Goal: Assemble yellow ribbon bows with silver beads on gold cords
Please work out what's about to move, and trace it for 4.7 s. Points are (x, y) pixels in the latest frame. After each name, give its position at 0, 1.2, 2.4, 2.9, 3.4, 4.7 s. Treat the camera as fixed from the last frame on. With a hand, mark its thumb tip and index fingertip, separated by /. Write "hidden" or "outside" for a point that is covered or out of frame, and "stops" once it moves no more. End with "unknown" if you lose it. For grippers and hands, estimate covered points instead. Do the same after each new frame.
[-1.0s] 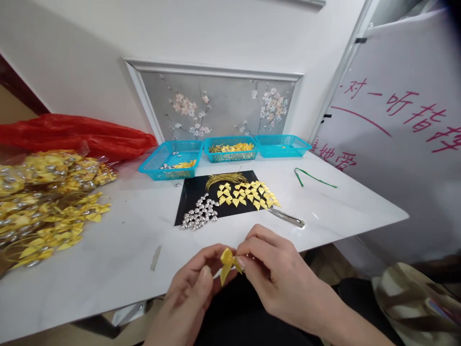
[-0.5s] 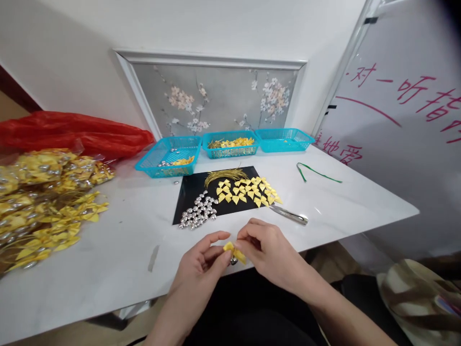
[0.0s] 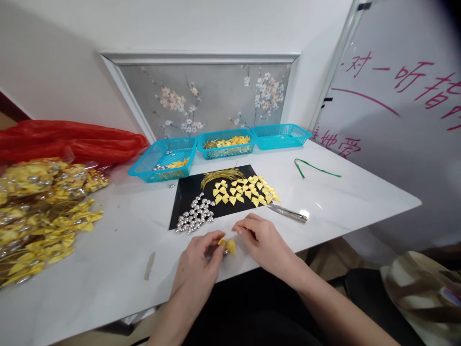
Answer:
thin gold cord: hidden hidden (211, 166) (211, 164) (228, 174) (216, 265)
right hand: (239, 228)/(230, 235) (248, 220)/(232, 220) (245, 220)/(230, 221) (245, 221)/(230, 222) (245, 217)/(234, 217) (233, 249)/(216, 248)

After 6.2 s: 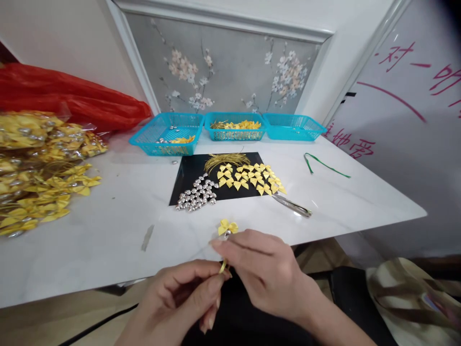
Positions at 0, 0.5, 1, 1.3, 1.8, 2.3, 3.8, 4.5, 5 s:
yellow ribbon bow with silver bead: (228, 228) (228, 228) (228, 228) (228, 228) (228, 228) (228, 228) (230, 232) (230, 244) (230, 245)
thin gold cord: (223, 266) (225, 266) (222, 277) (215, 268) (220, 270) (218, 269) (231, 256) (224, 284) (227, 265)
right hand: (234, 254)/(210, 247) (230, 252)/(210, 257) (229, 258)/(212, 274) (233, 252)/(216, 263) (233, 254)/(220, 266) (229, 252)/(217, 259) (242, 225)/(237, 233) (248, 228)/(240, 238) (240, 220)/(233, 232)

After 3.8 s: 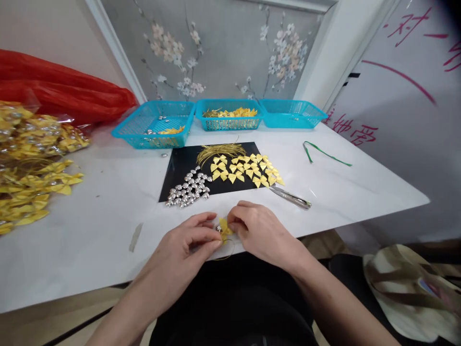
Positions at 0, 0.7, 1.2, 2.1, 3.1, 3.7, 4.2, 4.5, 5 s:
yellow ribbon bow with silver bead: (224, 229) (222, 246) (224, 248) (219, 259) (200, 259) (197, 262) (196, 261) (198, 256) (198, 257)
thin gold cord: (224, 256) (212, 292) (215, 272) (217, 291) (211, 288) (209, 288) (212, 288) (211, 282) (208, 284)
left hand: (220, 237)/(227, 247) (213, 268)/(214, 287) (215, 251)/(219, 257) (209, 271)/(212, 287) (198, 274)/(202, 278) (202, 271)/(211, 288) (197, 278)/(188, 276) (195, 274)/(191, 272) (190, 270)/(193, 272)
right hand: (237, 222)/(231, 231) (241, 227)/(231, 238) (229, 221)/(220, 235) (232, 244)/(230, 260) (225, 267)/(213, 280) (222, 262)/(215, 285) (220, 261)/(212, 280) (219, 262)/(208, 278) (226, 267)/(208, 280)

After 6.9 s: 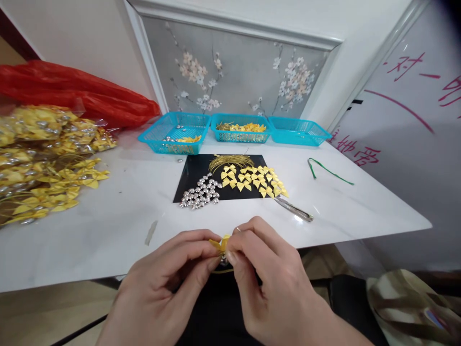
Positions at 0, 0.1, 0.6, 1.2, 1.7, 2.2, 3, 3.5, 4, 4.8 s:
yellow ribbon bow with silver bead: (222, 246) (222, 246) (223, 245) (221, 242) (220, 235) stops
thin gold cord: (223, 271) (222, 273) (220, 279) (216, 279) (219, 264) (202, 269) (224, 258) stops
sewing needle: (237, 230) (237, 231) (238, 235) (237, 232) (214, 273) (175, 342) hidden hidden (269, 242) hidden
left hand: (211, 255)/(221, 257) (211, 255)/(218, 260) (216, 255)/(214, 262) (214, 248)/(213, 261) (211, 245)/(214, 250) (209, 237)/(204, 244) (217, 235)/(213, 241) (222, 237)/(214, 244) stops
right hand: (238, 254)/(226, 270) (239, 255)/(224, 270) (240, 258)/(222, 272) (230, 253)/(216, 263) (263, 217)/(243, 167) (195, 294)/(187, 304) (250, 242)/(232, 248) (248, 238)/(233, 249) (252, 235)/(235, 252) (246, 239)/(232, 251)

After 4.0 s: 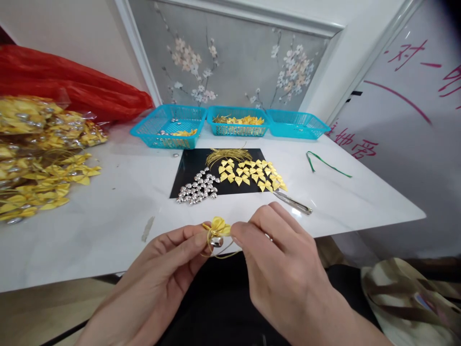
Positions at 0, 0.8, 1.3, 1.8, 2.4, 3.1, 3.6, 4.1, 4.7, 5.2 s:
yellow ribbon bow with silver bead: (218, 230) (218, 232) (216, 232) (215, 234) (215, 235) (213, 233) (216, 235) (217, 238) (216, 238) (216, 243)
thin gold cord: (222, 253) (221, 254) (216, 257) (214, 258) (213, 262) (212, 263) (213, 265) stops
sewing needle: (268, 236) hidden hidden (226, 245) (225, 246) (230, 239) hidden hidden hidden hidden
left hand: (219, 234)/(209, 240) (219, 232)/(213, 240) (214, 236)/(209, 237) (211, 241)/(204, 232) (214, 244)/(208, 236) (208, 247)/(200, 238) (210, 242)/(205, 244) (213, 247)/(209, 248) (211, 245)/(209, 240) (213, 250)/(210, 247)
right hand: (250, 229)/(233, 247) (245, 234)/(230, 246) (241, 238)/(226, 251) (240, 234)/(227, 249) (236, 237)/(222, 250) (237, 239)/(216, 249) (237, 239)/(222, 250) stops

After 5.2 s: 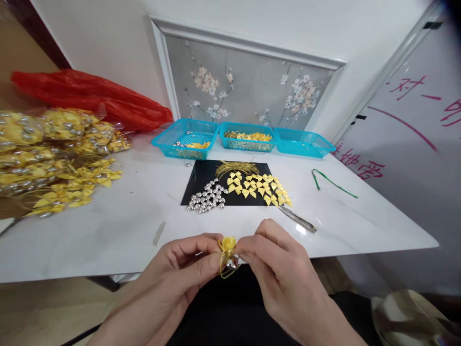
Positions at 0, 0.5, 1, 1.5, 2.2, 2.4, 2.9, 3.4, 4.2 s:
yellow ribbon bow with silver bead: (228, 248) (229, 250) (230, 253) (226, 247) (226, 244) (225, 241) (222, 231) (210, 227) (222, 241)
thin gold cord: (228, 270) (229, 271) (228, 275) (224, 272) (224, 272) (224, 270) (216, 264) (209, 258) (223, 268)
left hand: (226, 254)/(222, 251) (226, 255)/(223, 253) (232, 258)/(222, 270) (224, 254)/(223, 262) (217, 246)/(228, 257) (214, 244)/(225, 255) (213, 244)/(222, 250) (205, 236)/(204, 246) (204, 257)/(215, 264)
right hand: (251, 247)/(230, 257) (254, 250)/(230, 259) (249, 251)/(233, 266) (251, 248)/(235, 250) (239, 245)/(229, 258) (250, 231)/(240, 243) (210, 272)/(200, 281) (214, 284)/(191, 324) (241, 227)/(221, 237)

